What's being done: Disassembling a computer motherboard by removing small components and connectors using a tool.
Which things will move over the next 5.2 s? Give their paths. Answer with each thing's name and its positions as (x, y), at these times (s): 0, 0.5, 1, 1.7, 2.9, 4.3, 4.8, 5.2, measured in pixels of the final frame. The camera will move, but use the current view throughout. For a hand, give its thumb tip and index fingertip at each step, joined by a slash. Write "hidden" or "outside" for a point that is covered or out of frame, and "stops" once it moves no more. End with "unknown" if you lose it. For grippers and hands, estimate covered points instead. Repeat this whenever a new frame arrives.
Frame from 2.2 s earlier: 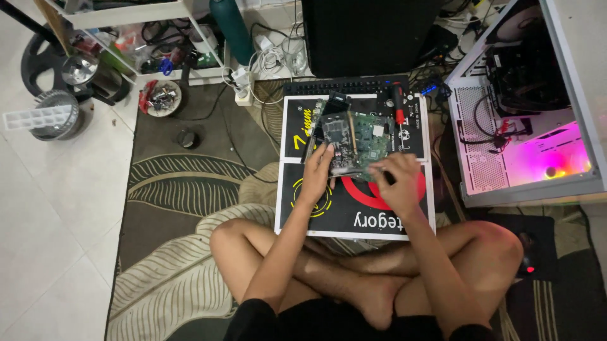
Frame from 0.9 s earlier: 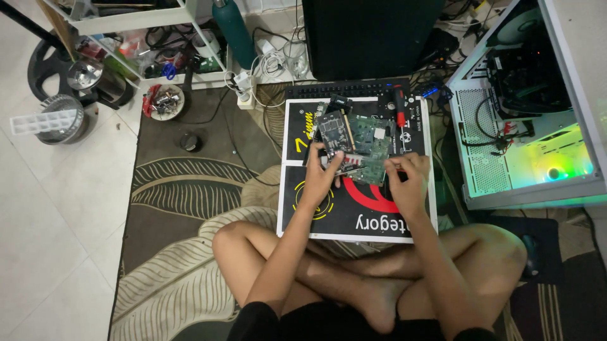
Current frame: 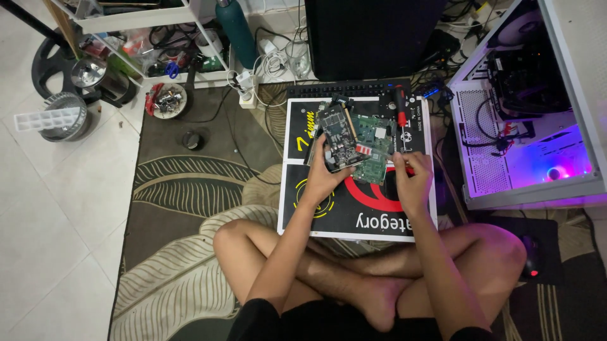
black graphics card with metal port bracket: (340, 138) (340, 139) (342, 143) (340, 144) (316, 155) (345, 190) (350, 199) (352, 202)
red and white toothbrush: (390, 158) (391, 157) (392, 157) (392, 156) (405, 149) (391, 174) (374, 219) (387, 197)
left hand: (356, 168)/(326, 133) (359, 170)/(344, 135) (336, 168)/(349, 136) (343, 168)/(348, 145) (325, 153)/(316, 160) (365, 187)/(355, 171) (357, 191)/(362, 189) (372, 199)/(370, 190)
right hand: (395, 155)/(391, 162) (399, 153)/(392, 161) (399, 154)/(393, 162) (399, 154)/(394, 163) (405, 152)/(398, 157) (401, 182)/(388, 181) (371, 219)/(370, 217) (393, 201)/(392, 201)

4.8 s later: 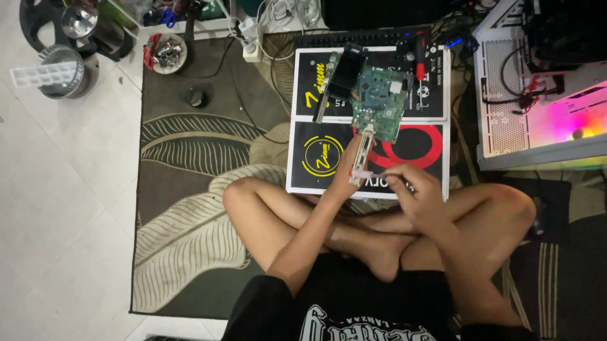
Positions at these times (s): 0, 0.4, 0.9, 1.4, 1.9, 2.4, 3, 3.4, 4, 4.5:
black graphics card with metal port bracket: (362, 157) (364, 160) (368, 160) (367, 160) (370, 161) stops
red and white toothbrush: (387, 178) (402, 155) (393, 167) (378, 179) (403, 159) (412, 141) (408, 150) (387, 174) (398, 159) (382, 166)
left hand: (370, 148)/(376, 146) (386, 156)/(384, 148) (386, 163)/(384, 148) (388, 178)/(386, 152) (389, 159)/(385, 149) (385, 161)/(383, 146) (395, 165)/(388, 149) (395, 174)/(389, 151) (394, 163)/(386, 150) (388, 165)/(390, 148)
right hand: (384, 178)/(383, 176) (409, 159)/(407, 159) (391, 163)/(396, 170) (370, 175)/(387, 179) (393, 159)/(400, 169) (407, 142)/(416, 158) (406, 148)/(415, 166) (380, 171)/(394, 179) (386, 160)/(399, 169) (387, 174)/(383, 170)

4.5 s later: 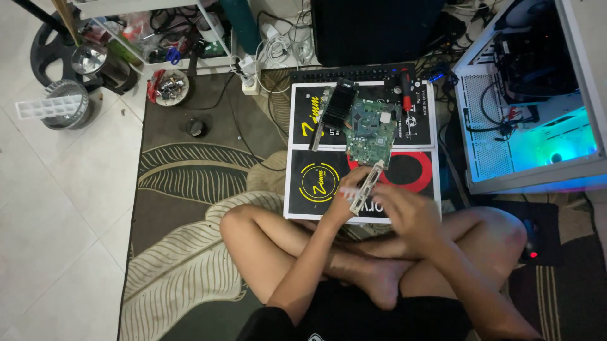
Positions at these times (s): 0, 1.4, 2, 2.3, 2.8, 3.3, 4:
black graphics card with metal port bracket: (366, 189) (355, 182) (356, 182) (357, 182) (364, 184) (359, 186) (356, 179)
red and white toothbrush: (374, 192) (372, 201) (376, 198) (382, 192) (368, 207) (394, 180) (372, 206)
left hand: (379, 192)/(380, 175) (370, 179)/(374, 177) (371, 179)/(375, 179) (373, 177)/(375, 175) (375, 185)/(379, 175) (372, 176)/(376, 176) (377, 185)/(372, 178)
right hand: (379, 200)/(374, 197) (388, 216)/(365, 199) (378, 232)/(376, 199) (406, 206)/(379, 186) (383, 218)/(358, 204) (405, 200)/(386, 178) (372, 236)/(369, 203)

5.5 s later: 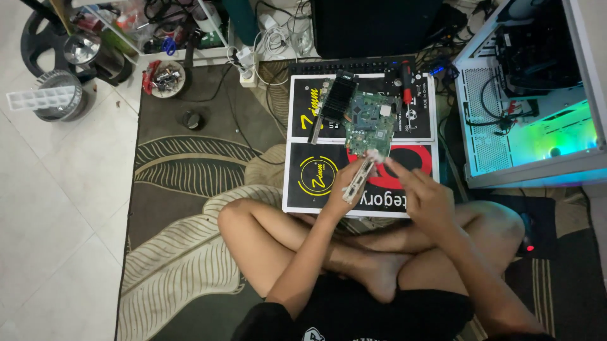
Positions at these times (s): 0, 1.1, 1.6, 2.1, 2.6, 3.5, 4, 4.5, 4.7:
red and white toothbrush: (394, 167) (390, 182) (371, 203) (381, 193) (396, 171) (385, 181) (391, 171) (393, 174) (365, 209)
right hand: (404, 182)/(387, 163) (412, 203)/(383, 176) (367, 247)/(365, 200) (378, 235)/(384, 200) (412, 193)/(389, 170) (407, 194)/(376, 178) (402, 185)/(380, 166) (402, 193)/(382, 171) (375, 231)/(360, 207)

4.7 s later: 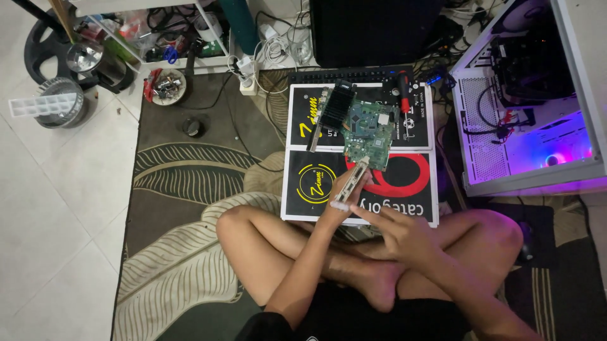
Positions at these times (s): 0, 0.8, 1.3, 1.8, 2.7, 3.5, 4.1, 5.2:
red and white toothbrush: (363, 213) (391, 174) (392, 173) (386, 184) (375, 189) (378, 191) (373, 196) (382, 185)
right hand: (372, 235)/(358, 211) (406, 191)/(382, 169) (406, 193)/(384, 169) (401, 205)/(379, 182) (387, 207)/(365, 192) (400, 209)/(371, 182) (386, 211)/(368, 197) (396, 206)/(377, 185)

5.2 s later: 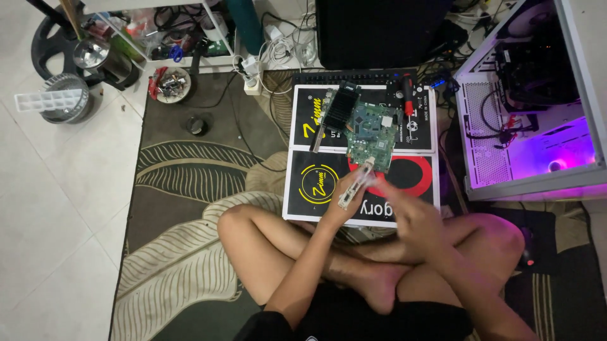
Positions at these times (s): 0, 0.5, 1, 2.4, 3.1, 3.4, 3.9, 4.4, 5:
red and white toothbrush: (385, 188) (390, 182) (391, 177) (405, 170) (414, 157) (392, 168) stops
right hand: (399, 208)/(380, 188) (394, 197)/(381, 177) (404, 195)/(384, 175) (417, 189)/(403, 173) (421, 168)/(412, 155) (394, 175)/(389, 166) stops

